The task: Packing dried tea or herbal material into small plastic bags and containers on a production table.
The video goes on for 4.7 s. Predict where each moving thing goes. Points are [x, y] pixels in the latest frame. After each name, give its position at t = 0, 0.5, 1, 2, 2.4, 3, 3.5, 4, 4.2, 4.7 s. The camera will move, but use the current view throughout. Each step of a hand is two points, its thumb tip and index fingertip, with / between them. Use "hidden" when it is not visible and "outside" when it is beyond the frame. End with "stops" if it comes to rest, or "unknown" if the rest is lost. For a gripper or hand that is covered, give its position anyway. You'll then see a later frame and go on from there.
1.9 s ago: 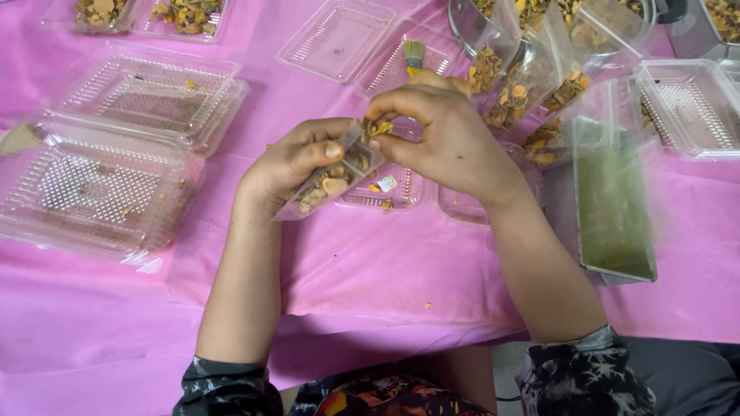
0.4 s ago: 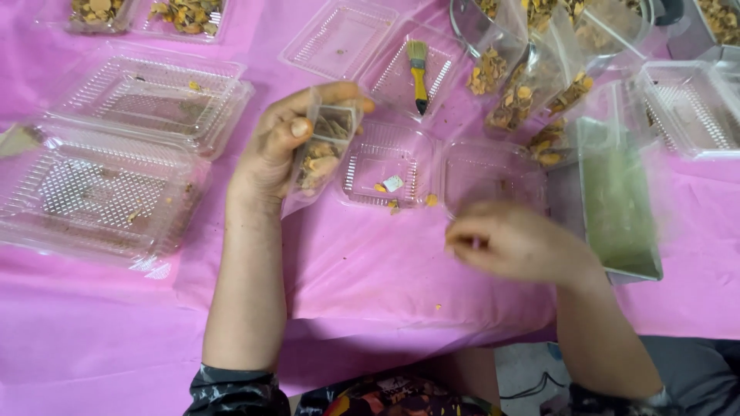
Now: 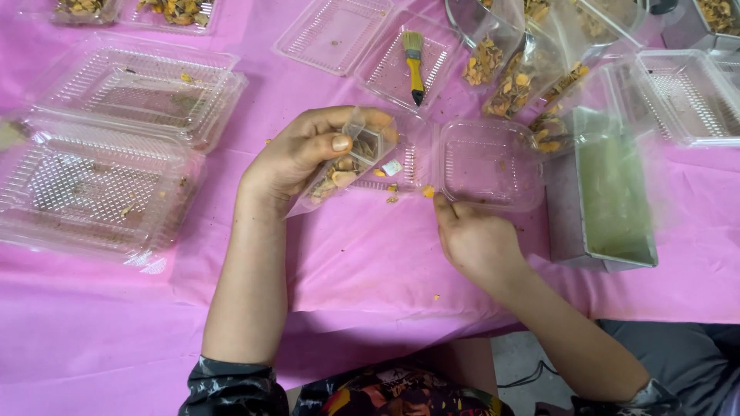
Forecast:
small zip bag of dried herbs: [346, 164] [348, 164] [317, 146] [321, 147] [324, 156] [311, 149] [308, 140] [322, 154] [328, 167] [329, 187]
orange dried herb bits: [428, 192] [401, 176] [375, 161] [375, 176] [381, 120] [332, 111] [322, 91] [339, 110] [349, 128] hidden
left hand: [350, 148]/[388, 118] [359, 149]/[393, 118] [325, 108]/[352, 103] [339, 117]/[357, 112] [337, 121]/[362, 116] [294, 127]/[359, 105] [305, 102]/[346, 80] [299, 127]/[353, 57] [308, 141]/[371, 70] [315, 162]/[384, 95]
right hand: [449, 221]/[443, 200] [434, 214]/[428, 204] [391, 169]/[387, 166] [383, 188]/[377, 179] [384, 129]/[378, 122] [388, 95]/[378, 83] [391, 192]/[384, 192] [400, 102]/[403, 82] [365, 178]/[351, 122] [358, 205]/[352, 172]

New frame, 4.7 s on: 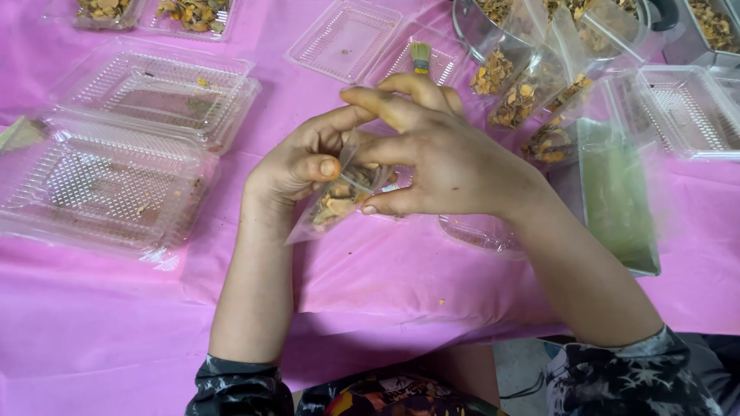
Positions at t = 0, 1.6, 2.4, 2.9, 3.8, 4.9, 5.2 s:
small zip bag of dried herbs: [342, 193] [342, 190] [398, 179] [436, 149] [534, 72] [498, 88] [508, 93]
left hand: [333, 168]/[397, 106] [352, 143]/[400, 143] [414, 161]/[419, 130] [372, 122]/[378, 103] [432, 97]/[438, 78] outside [582, 8]/outside
right hand: [369, 211]/[365, 180] [364, 169]/[349, 163] [417, 131]/[437, 149] [731, 147]/[691, 150] [546, 76]/[593, 108] [616, 23]/outside [642, 25]/[630, 14]

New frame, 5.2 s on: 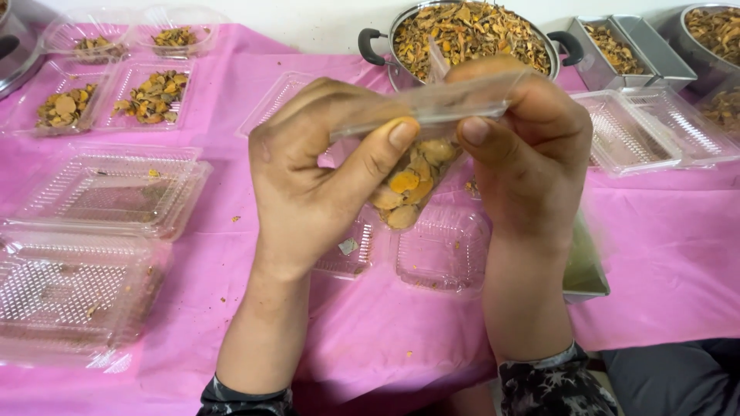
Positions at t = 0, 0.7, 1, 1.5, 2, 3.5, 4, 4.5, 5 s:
small zip bag of dried herbs: [414, 162] [424, 180] [417, 174] [432, 178] [491, 160] [449, 179] stops
small clear clamshell container with white sticker: [386, 243] [386, 243] [386, 243] [386, 243] [386, 243] [359, 237] [349, 179] [312, 144] [315, 136]
yellow-handled brush: [356, 145] [356, 145] [356, 145] [356, 145] [356, 145] [366, 146] [408, 99] [371, 77] [398, 51]
left hand: [407, 124]/[407, 107] [427, 138]/[422, 124] [414, 126]/[412, 111] [406, 144]/[424, 119] [380, 122]/[378, 100] [277, 205]/[280, 184] [253, 164]/[245, 138] [228, 136]/[192, 110] [302, 178]/[311, 158]
right hand: [468, 125]/[465, 112] [446, 134]/[453, 123] [459, 122]/[446, 112] [497, 124]/[494, 109] [532, 146]/[527, 150] [382, 165]/[378, 163] [436, 127]/[420, 122] [406, 109]/[386, 97] [434, 92]/[414, 81]

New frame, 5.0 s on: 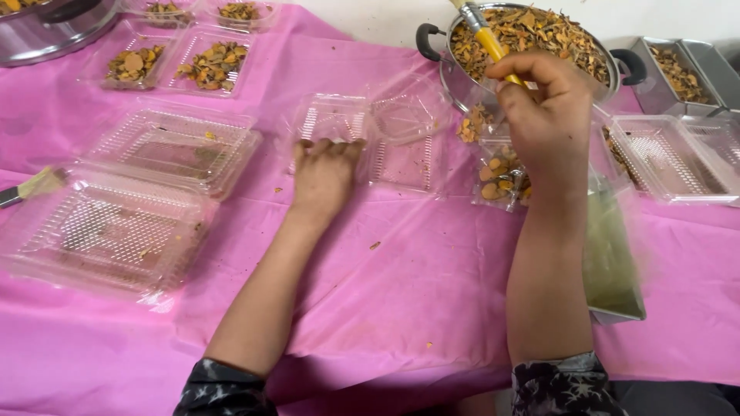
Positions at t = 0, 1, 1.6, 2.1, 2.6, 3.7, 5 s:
small clear clamshell container with white sticker: [370, 121] [378, 137] [96, 124] [183, 186] stops
shallow clear clamshell tray: [369, 144] [378, 151] [107, 142] [181, 196] stops
yellow-handled brush: [488, 40] [507, 57] [546, 50] [527, 64] [485, 92] [470, 119] [473, 296]
left hand: [348, 161]/[359, 143] [364, 151]/[382, 139] [117, 124]/[116, 90] [215, 162]/[157, 123] outside [163, 365]/[124, 354] [163, 377]/[142, 366]
right hand: [505, 90]/[488, 75] [512, 90]/[497, 74] [534, 89]/[515, 66] [503, 101]/[488, 87] [477, 130]/[459, 100] [464, 112]/[462, 109] [472, 297]/[465, 264]

